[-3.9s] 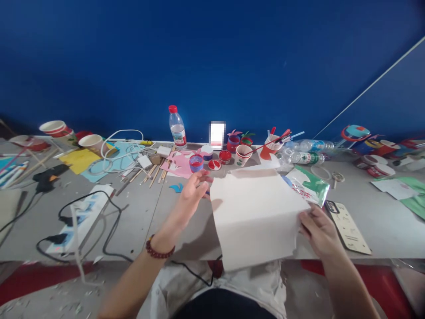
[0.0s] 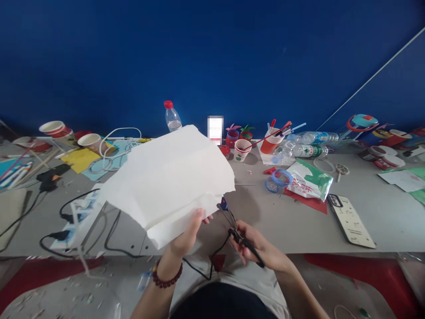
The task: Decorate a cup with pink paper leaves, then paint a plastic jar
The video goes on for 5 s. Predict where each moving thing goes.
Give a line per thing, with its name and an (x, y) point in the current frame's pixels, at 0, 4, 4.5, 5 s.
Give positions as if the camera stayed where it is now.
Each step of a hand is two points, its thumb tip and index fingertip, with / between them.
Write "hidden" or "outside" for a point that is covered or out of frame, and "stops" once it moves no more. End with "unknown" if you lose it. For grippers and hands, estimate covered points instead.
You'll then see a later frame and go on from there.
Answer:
white paper sheet: (171, 182) (202, 153) (208, 150) (214, 148)
black-handled scissors: (238, 235) (231, 187) stops
left hand: (201, 207)/(203, 227) (217, 179)/(209, 190) unknown
right hand: (243, 252)/(237, 242) (229, 195)/(223, 197) (228, 197)/(225, 200) (226, 201)/(224, 203)

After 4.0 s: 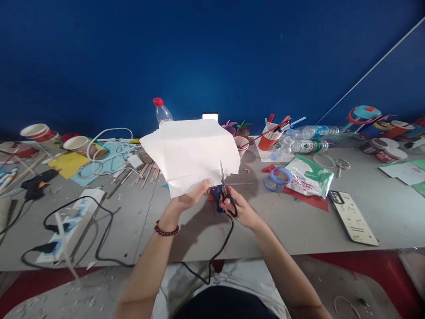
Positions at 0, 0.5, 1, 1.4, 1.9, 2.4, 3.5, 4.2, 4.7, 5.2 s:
white paper sheet: (194, 154) (200, 152) (206, 149) (213, 145) (221, 147) (226, 148) (242, 158) (240, 157) (244, 161) (242, 160)
black-handled scissors: (225, 191) (223, 193) (223, 194) (224, 194) (226, 198) stops
right hand: (224, 199)/(219, 199) (223, 201)/(221, 203) (221, 206)/(220, 206) (225, 207)/(219, 202) (227, 211)/(224, 213) (223, 211)/(224, 214) (228, 214)/(222, 210) (227, 215)/(225, 212) (225, 214)/(221, 210) (222, 211)/(221, 207)

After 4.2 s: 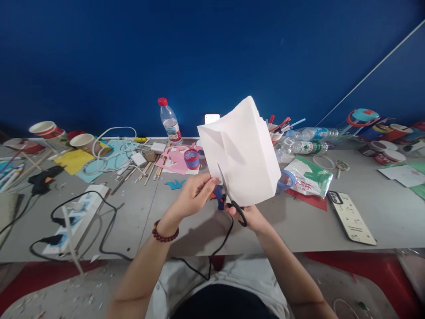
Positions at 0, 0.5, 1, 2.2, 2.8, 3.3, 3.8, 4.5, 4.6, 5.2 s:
white paper sheet: (242, 154) (246, 158) (244, 157) (251, 168) (251, 141) (228, 146) (224, 149) (223, 149) (223, 148) (209, 141)
black-handled scissors: (229, 198) (229, 198) (228, 195) (234, 196) (236, 198) (233, 197) (232, 194) (231, 195) (231, 195) (230, 185)
left hand: (216, 179)/(208, 194) (216, 178)/(207, 194) (217, 175)/(209, 192) (225, 178)/(213, 196) (219, 178)/(216, 189) (218, 174)/(213, 187) (220, 174)/(217, 186) (222, 176)/(219, 189) (222, 178)/(220, 189) (215, 172)/(212, 182)
right hand: (228, 209)/(227, 208) (226, 209)/(222, 206) (224, 206)/(222, 203) (230, 210)/(230, 210) (228, 212)/(232, 206) (232, 211)/(221, 200) (228, 204)/(222, 195) (227, 207)/(228, 192) (226, 208)/(230, 197) (224, 197)/(232, 189)

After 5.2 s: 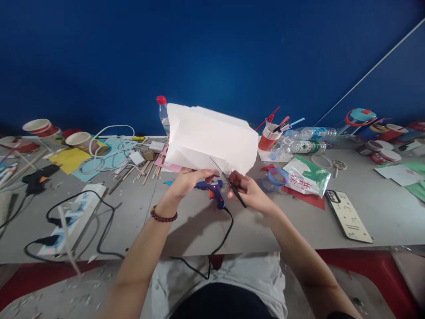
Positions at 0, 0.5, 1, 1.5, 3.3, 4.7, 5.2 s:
white paper sheet: (209, 140) (201, 138) (204, 144) (205, 143) hidden (190, 158) (188, 159)
black-handled scissors: (230, 184) (222, 176) (224, 179) (225, 180) stops
right hand: (224, 196)/(232, 188) (219, 183)/(226, 183) (220, 186)/(228, 184) (221, 189)/(228, 184) (228, 186)/(228, 184) (231, 186)/(226, 186) (232, 187)/(222, 189)

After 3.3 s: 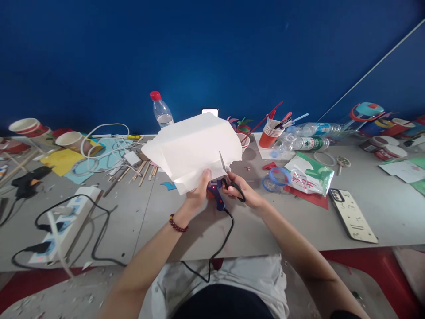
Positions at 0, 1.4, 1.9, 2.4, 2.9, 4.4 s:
right hand: (227, 189)/(227, 185) (231, 188)/(225, 188) (231, 190)/(222, 191) (230, 191)/(220, 192) (228, 187)/(220, 189) (223, 186)/(224, 191)

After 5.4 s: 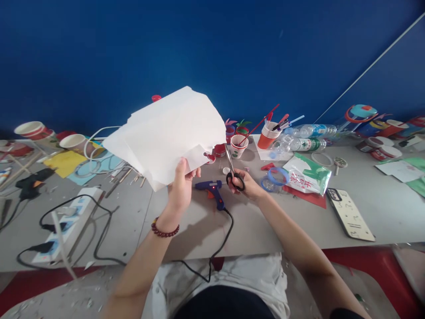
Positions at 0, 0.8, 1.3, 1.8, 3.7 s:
white paper sheet: (169, 135) (121, 158) (185, 149) (229, 143) (301, 76)
black-handled scissors: (232, 172) (190, 217) (191, 221) stops
left hand: (183, 156)/(190, 170) (154, 182)/(147, 206) unknown
right hand: (230, 180)/(232, 182) (195, 223)/(201, 217) (204, 187)/(208, 196) (267, 157)/(268, 156) (340, 42)/(345, 67)

